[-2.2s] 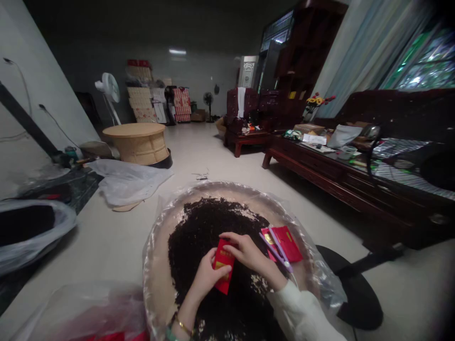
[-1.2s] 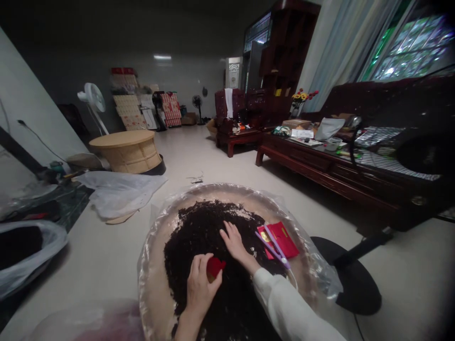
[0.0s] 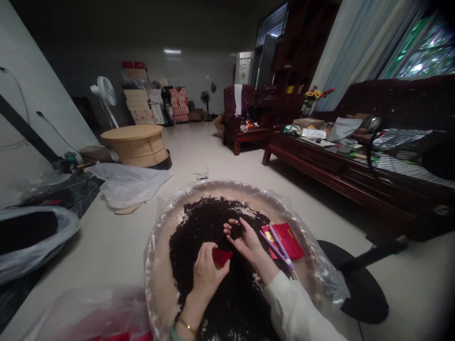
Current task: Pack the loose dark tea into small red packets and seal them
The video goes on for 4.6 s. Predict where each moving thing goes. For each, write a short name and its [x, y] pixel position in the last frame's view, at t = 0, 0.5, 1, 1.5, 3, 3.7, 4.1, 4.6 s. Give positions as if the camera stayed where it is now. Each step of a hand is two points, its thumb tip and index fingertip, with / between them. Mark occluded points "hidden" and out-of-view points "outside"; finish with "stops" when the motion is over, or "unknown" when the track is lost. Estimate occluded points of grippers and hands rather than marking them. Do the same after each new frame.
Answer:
small red tea packet: [221, 258] [220, 256] [217, 256] [220, 257] [211, 257] [214, 251] [212, 253] [218, 248]
left hand: [223, 257]/[218, 248] [222, 256]/[217, 245] [220, 256]/[213, 241] [221, 260]/[217, 246] [216, 255]/[211, 248] [217, 252]/[210, 244] [216, 252]/[208, 243] [225, 260]/[215, 245]
right hand: [237, 217]/[230, 223] [230, 225]/[211, 227] [219, 255]/[221, 255] [224, 251]/[224, 256] [221, 225]/[223, 222] [210, 234]/[208, 230] [220, 221]/[219, 219] [219, 234]/[223, 243]

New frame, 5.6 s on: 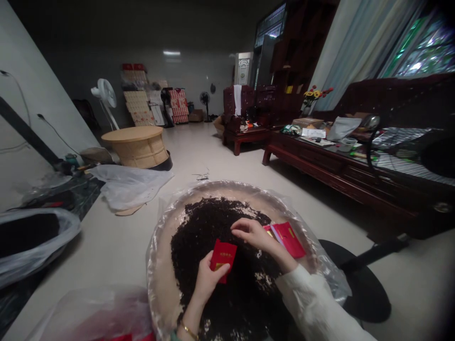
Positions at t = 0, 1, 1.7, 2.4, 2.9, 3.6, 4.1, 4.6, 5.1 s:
small red tea packet: [223, 260] [229, 274] [228, 269] [227, 278] [227, 278] [225, 281] [225, 285] stops
purple handheld heat sealer: [278, 239] [278, 239] [271, 239] [240, 256] [238, 253] [237, 255] [234, 255] stops
left hand: [229, 264]/[225, 253] [232, 266]/[237, 258] [231, 256]/[232, 254] [230, 261]/[233, 262] [227, 256]/[235, 260] [219, 245]/[232, 248] [225, 249]/[231, 250] stops
right hand: [231, 232]/[229, 232] [216, 246]/[228, 252] [273, 248]/[275, 236] [238, 261]/[231, 253] [238, 255]/[230, 253] [236, 256]/[228, 252] [228, 257]/[226, 255] stops

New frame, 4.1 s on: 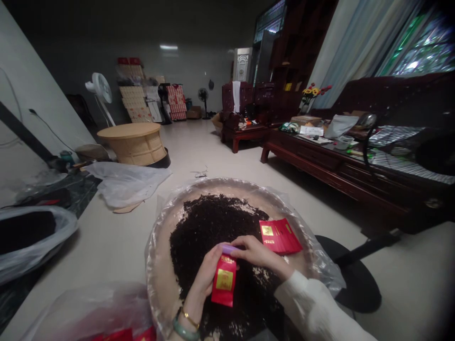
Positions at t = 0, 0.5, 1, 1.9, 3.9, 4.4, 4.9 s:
small red tea packet: hidden hidden hidden [270, 231] [266, 222] [230, 244] [231, 249]
purple handheld heat sealer: [234, 250] [233, 250] [234, 250] [238, 238] [274, 254] stops
right hand: [227, 252]/[225, 251] [226, 251]/[223, 250] [226, 252]/[223, 250] [235, 241]/[232, 234] [267, 227]/[260, 225] [242, 234]/[239, 221] [241, 235]/[238, 238]

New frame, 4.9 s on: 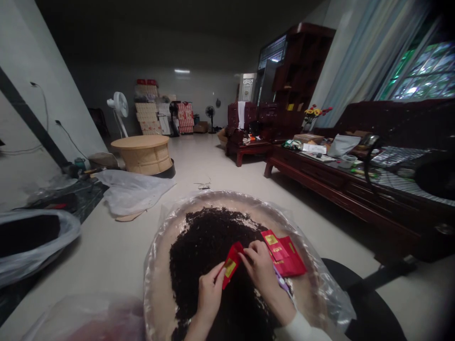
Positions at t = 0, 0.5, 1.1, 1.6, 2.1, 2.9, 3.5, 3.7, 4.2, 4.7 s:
small red tea packet: [231, 264] [232, 265] [229, 271] [229, 276] [230, 275] [201, 262] [197, 260] [196, 261] [196, 260] [208, 258]
left hand: [224, 268]/[227, 261] [225, 266]/[226, 260] [218, 261]/[221, 259] [218, 263]/[223, 265] [222, 279]/[229, 257] [205, 264]/[200, 253] [202, 261]/[196, 252] [201, 261]/[194, 252] [201, 261]/[194, 252] [211, 261]/[205, 248]
right hand: [242, 250]/[239, 253] [241, 259]/[243, 266] [234, 271]/[227, 272] [234, 271]/[224, 279] [230, 260]/[223, 275] [220, 221]/[222, 217] [227, 245]/[235, 229] [215, 240]/[223, 225] [203, 241]/[205, 233] [232, 223]/[231, 227]

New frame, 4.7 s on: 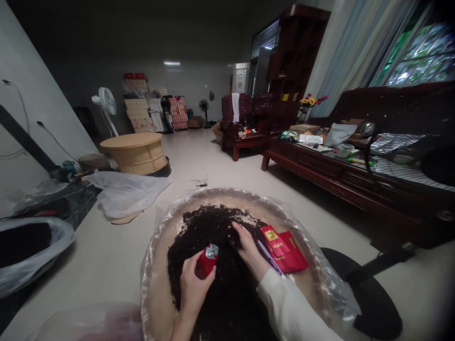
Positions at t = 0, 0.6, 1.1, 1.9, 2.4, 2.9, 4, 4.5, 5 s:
small red tea packet: [207, 261] [222, 258] [220, 259] [218, 258] [221, 260] [202, 264] [195, 267] [205, 265] [212, 258]
left hand: [210, 265]/[204, 251] [222, 264]/[219, 248] [221, 263]/[214, 248] [226, 264]/[211, 248] [220, 269]/[214, 248] [209, 265]/[196, 253] [204, 268]/[190, 257] [212, 266]/[200, 255] [215, 262]/[206, 251]
right hand: [231, 223]/[230, 227] [252, 219]/[235, 224] [235, 231]/[216, 226] [219, 254]/[219, 258] [224, 247]/[226, 258] [248, 277]/[246, 249] [201, 260]/[200, 247] [216, 229]/[220, 235] [223, 223]/[208, 230]

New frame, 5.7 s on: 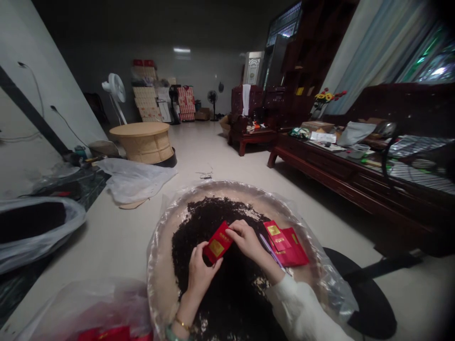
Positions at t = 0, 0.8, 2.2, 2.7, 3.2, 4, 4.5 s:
small red tea packet: [218, 243] [220, 260] [226, 275] [228, 276] [226, 275] [227, 279] [229, 283]
purple handheld heat sealer: [270, 251] [270, 251] [270, 251] [270, 251] [267, 252] [242, 258] [239, 259]
left hand: [219, 256]/[209, 243] [226, 265]/[221, 258] [234, 270]/[229, 258] [237, 276]/[232, 259] [235, 266]/[230, 258] [239, 274]/[235, 263] [239, 271]/[236, 264]
right hand: [225, 229]/[226, 238] [233, 234]/[232, 237] [224, 255]/[229, 262] [226, 259]/[227, 260] [264, 253]/[261, 239] [245, 268]/[237, 251] [239, 262]/[232, 256]

